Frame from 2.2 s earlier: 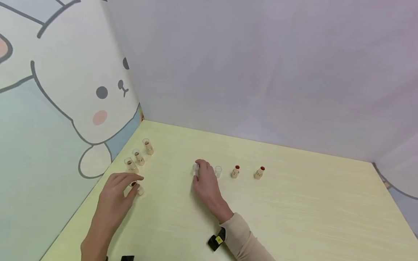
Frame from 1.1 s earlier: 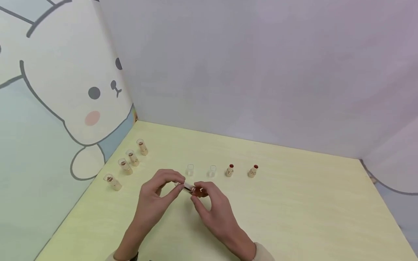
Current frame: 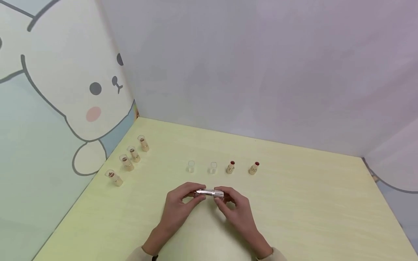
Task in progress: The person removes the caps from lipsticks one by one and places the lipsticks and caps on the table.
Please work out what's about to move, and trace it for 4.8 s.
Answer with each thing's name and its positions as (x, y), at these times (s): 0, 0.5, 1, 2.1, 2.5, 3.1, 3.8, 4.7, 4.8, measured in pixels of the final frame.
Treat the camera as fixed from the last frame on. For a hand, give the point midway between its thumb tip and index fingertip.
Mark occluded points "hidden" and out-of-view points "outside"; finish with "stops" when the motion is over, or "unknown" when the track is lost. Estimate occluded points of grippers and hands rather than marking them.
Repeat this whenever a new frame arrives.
gold lipstick tube with red tip: (214, 194) (216, 195) (217, 195) (221, 187) (223, 187) (244, 178) (277, 169) (272, 172) (272, 172)
left hand: (205, 196) (206, 199) (207, 200) (199, 192) stops
right hand: (214, 198) (217, 199) (218, 199) (223, 193) (224, 192) (242, 183) (275, 176) stops

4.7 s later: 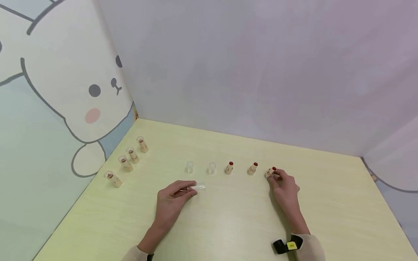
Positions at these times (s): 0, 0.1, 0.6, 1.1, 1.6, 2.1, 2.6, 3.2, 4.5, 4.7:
clear plastic lipstick cap: (197, 188) (196, 188) (192, 184) (193, 185) (195, 188) (195, 189) (198, 185) (205, 177) (199, 170) (198, 169)
left hand: (195, 191) (195, 191) (190, 187) (192, 188) (195, 191) (195, 191) (166, 174) (109, 167) (111, 175) (111, 175)
right hand: (274, 176) (274, 176) (276, 176) (250, 177) (199, 189) (195, 190) (200, 186) (200, 179) stops

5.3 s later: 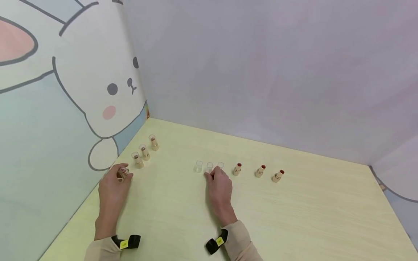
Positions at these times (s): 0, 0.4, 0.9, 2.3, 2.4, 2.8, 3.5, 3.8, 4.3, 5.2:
gold lipstick tube with red tip: (125, 173) (126, 175) (151, 172) (188, 181) (189, 180) (192, 181) (196, 176) (196, 176) (210, 173) (248, 169)
clear plastic lipstick cap: (121, 170) (121, 170) (143, 169) (178, 179) (179, 180) (179, 181) (167, 174) stops
left hand: (125, 171) (122, 170) (146, 169) (185, 182) (185, 182) (186, 184) (171, 176) stops
right hand: (207, 178) (205, 193) (192, 193) (188, 185) (189, 184) (190, 184) (198, 180) (198, 179) (209, 175) (248, 172)

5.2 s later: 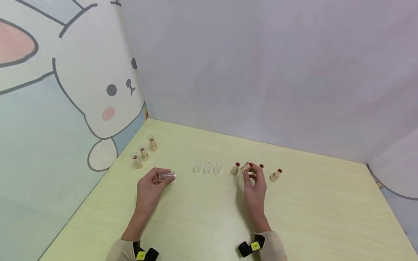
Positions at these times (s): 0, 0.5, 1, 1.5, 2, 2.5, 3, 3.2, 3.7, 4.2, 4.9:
clear plastic lipstick cap: (167, 176) (167, 176) (168, 177) (171, 178) (173, 179) (176, 173) (187, 164) stops
left hand: (171, 177) (171, 177) (173, 178) (176, 180) (177, 180) (179, 175) (189, 169) (189, 168) (190, 171) (188, 168) (145, 162)
right hand: (247, 171) (248, 172) (247, 174) (247, 174) (255, 177) (253, 183) (252, 184) (251, 183) (250, 184) (251, 182) (214, 187)

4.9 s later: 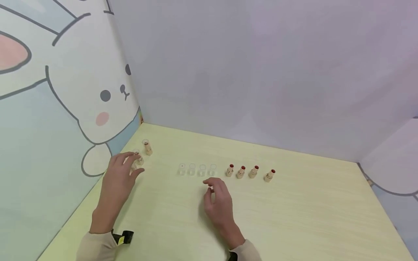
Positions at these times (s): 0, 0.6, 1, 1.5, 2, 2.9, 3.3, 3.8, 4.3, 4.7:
gold lipstick tube with red tip: hidden hidden hidden (136, 169) (140, 169) (156, 178) (161, 178) (169, 179) (188, 181) (204, 189)
clear plastic lipstick cap: hidden hidden hidden (132, 165) (135, 167) (146, 176) (151, 176) (158, 176) (177, 181) (193, 188)
left hand: (139, 165) (134, 163) (134, 162) (133, 166) (138, 168) (147, 177) (151, 176) (159, 179) (180, 185) (197, 191)
right hand: (207, 188) (184, 191) (171, 192) (161, 190) (156, 186) (153, 183) (157, 181) (164, 181) (185, 183) (203, 191)

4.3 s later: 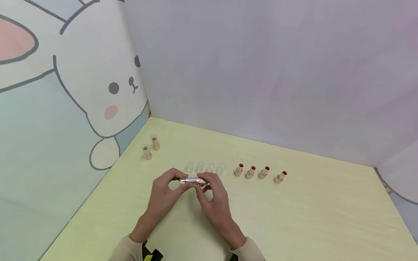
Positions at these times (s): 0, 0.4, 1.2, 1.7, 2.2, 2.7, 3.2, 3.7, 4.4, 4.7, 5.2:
gold lipstick tube with red tip: (198, 181) (215, 190) (216, 190) (215, 189) (216, 190) (216, 191) (217, 191) (217, 192) (218, 192) (221, 189) (233, 183)
clear plastic lipstick cap: (187, 181) (204, 188) (205, 188) (205, 188) (204, 189) (205, 191) (207, 191) (207, 191) (208, 192) (199, 186) (191, 178)
left hand: (189, 185) (207, 192) (206, 191) (206, 193) (207, 194) (208, 195) (209, 194) (208, 194) (209, 196) (202, 190) (187, 182)
right hand: (195, 183) (214, 192) (213, 193) (216, 192) (216, 194) (217, 194) (217, 194) (216, 194) (217, 194) (225, 191) (236, 185)

